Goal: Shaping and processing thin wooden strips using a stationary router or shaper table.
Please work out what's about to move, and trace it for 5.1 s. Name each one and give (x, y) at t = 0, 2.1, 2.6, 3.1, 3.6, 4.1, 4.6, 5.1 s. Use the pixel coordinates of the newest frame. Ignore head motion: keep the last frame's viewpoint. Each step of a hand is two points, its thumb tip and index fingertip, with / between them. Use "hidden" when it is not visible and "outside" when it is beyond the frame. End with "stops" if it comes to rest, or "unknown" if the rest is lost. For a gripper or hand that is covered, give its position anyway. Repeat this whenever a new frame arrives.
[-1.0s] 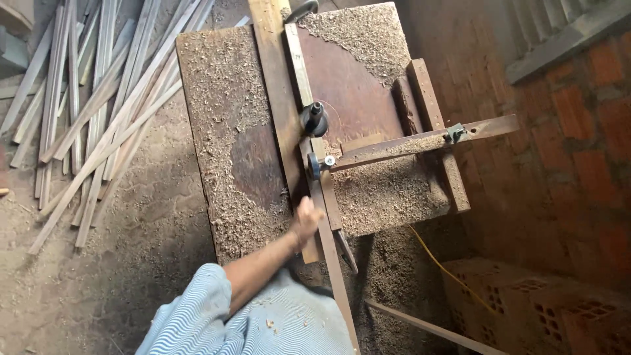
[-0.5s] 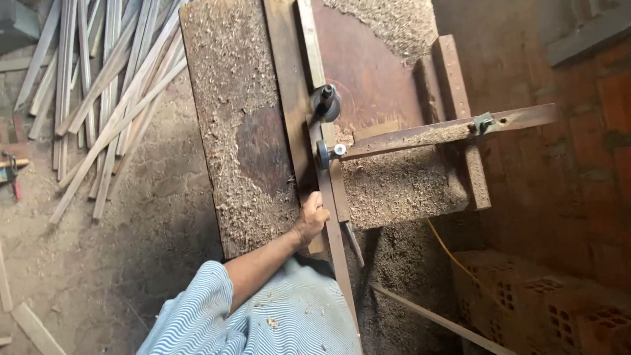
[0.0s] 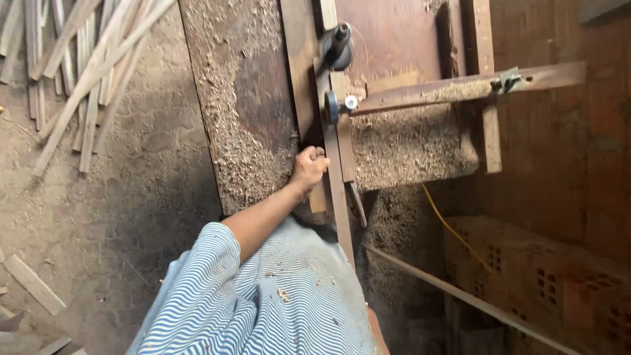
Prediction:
long thin wooden strip: (340, 212) (351, 250) (344, 253) (336, 221) (330, 207) (332, 191) (333, 184) (335, 175)
left hand: (328, 162)/(326, 159) (343, 233)/(339, 227) (346, 239)/(342, 225) (334, 204)/(330, 186) (330, 185)/(327, 171) (331, 163)/(323, 157) (330, 149)/(328, 142) (335, 189)/(322, 160)
right hand: (361, 331)/(356, 330) outside/(366, 354) unknown

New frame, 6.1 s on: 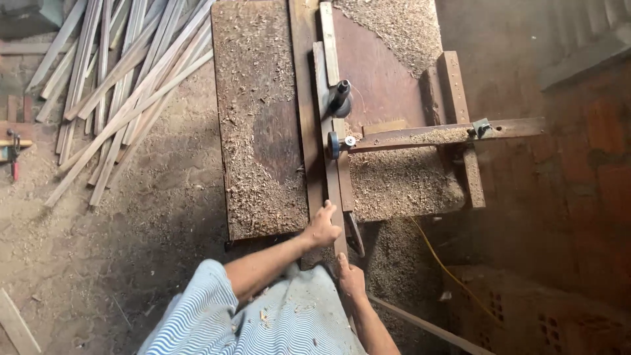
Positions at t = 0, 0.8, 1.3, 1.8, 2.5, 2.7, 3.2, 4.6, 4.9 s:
long thin wooden strip: (333, 187) (332, 176) (331, 169) (325, 152) (323, 164) (322, 150) (321, 109) (313, 65) (314, 60)
left hand: (334, 224)/(330, 198) (327, 204)/(328, 197) (243, 171)/(241, 177) (322, 46)/(309, 35) (332, 42)/(319, 34) (340, 34)/(319, 21) (336, 7)/(317, 1) (335, 11)/(316, 5) outside
right hand: (340, 255)/(339, 276) (339, 235)/(337, 255) (341, 241)/(338, 261) (338, 247)/(338, 269) (360, 337)/(343, 335) (355, 318)/(337, 324) (352, 268)/(337, 270) (333, 220)/(324, 231) (332, 198)/(322, 207)

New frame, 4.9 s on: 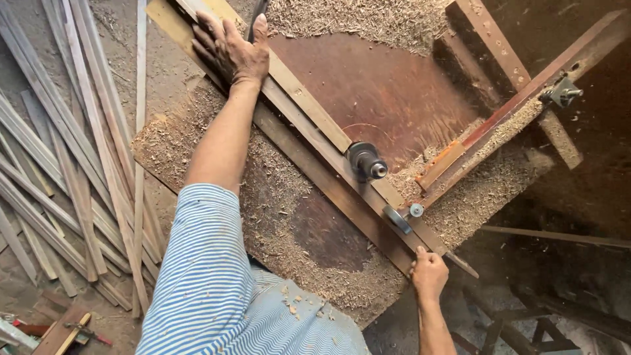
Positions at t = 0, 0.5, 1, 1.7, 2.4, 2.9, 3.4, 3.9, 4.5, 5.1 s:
long thin wooden strip: (301, 123) (284, 106) (281, 110) (268, 94) (297, 97) (257, 88) (257, 76) (247, 68) (233, 53) (209, 29)
left hand: (263, 21)/(226, 21) (276, 50)/(236, 42) (291, 60)/(253, 51) (295, 66)/(244, 59) (163, 135)/(152, 122) outside outside outside outside outside
right hand: (419, 248)/(415, 262) (407, 244)/(404, 249) (398, 236)/(397, 233) (383, 225)/(381, 220) (393, 206)/(390, 205) (382, 245)/(380, 243) (308, 119)/(298, 124) (296, 117)/(291, 122) (277, 96)/(269, 100) (249, 64)/(238, 67)

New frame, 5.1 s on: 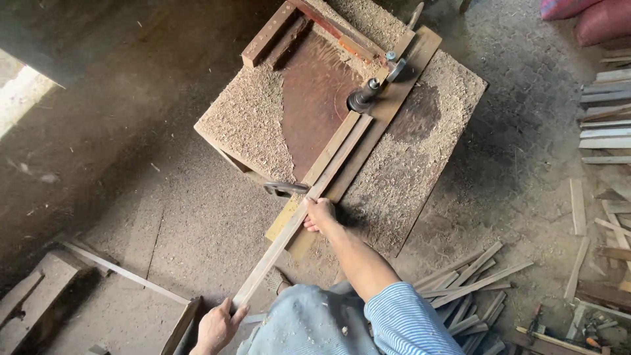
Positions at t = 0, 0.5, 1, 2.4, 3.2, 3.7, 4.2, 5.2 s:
long thin wooden strip: (288, 232) (304, 268) (389, 285) hidden hidden hidden hidden hidden
right hand: (305, 200)/(307, 210) (305, 263)/(305, 269) (413, 276)/(439, 266) (540, 185)/(532, 187) unknown

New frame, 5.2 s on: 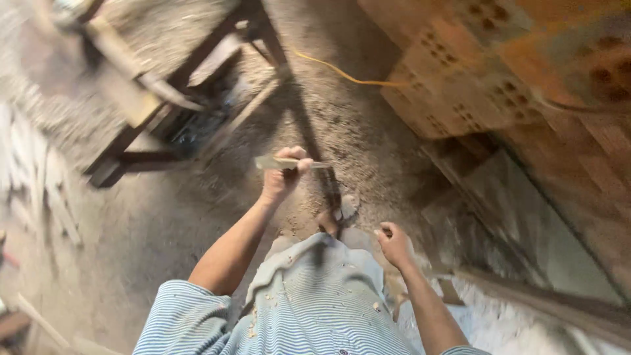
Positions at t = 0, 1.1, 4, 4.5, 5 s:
long thin wooden strip: (291, 163) (300, 206) (204, 116) (188, 107) (225, 121)
left hand: (309, 166)/(302, 162) (164, 286)/(186, 286) (43, 16)/(78, 29) (69, 53)/(89, 70) (76, 63)/(72, 64)
right hand: (376, 232)/(381, 225) (162, 300)/(163, 272) unknown

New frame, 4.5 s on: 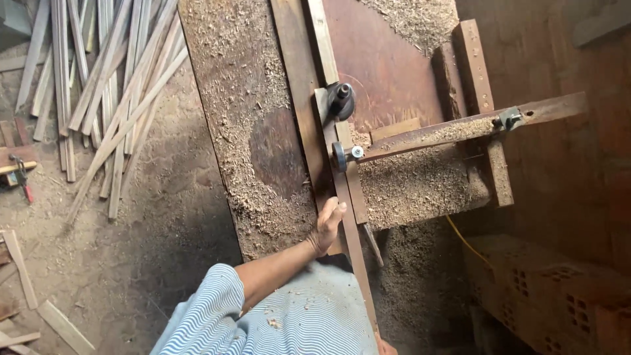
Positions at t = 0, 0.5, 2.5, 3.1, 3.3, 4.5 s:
long thin wooden strip: (350, 225) (346, 218) (340, 196) (340, 181) (338, 174) (337, 161)
left hand: (342, 205)/(338, 213) (339, 211)/(332, 206) (332, 205)/(334, 193) (348, 230)/(338, 207) (344, 222)/(338, 208) (279, 90)/(271, 99)

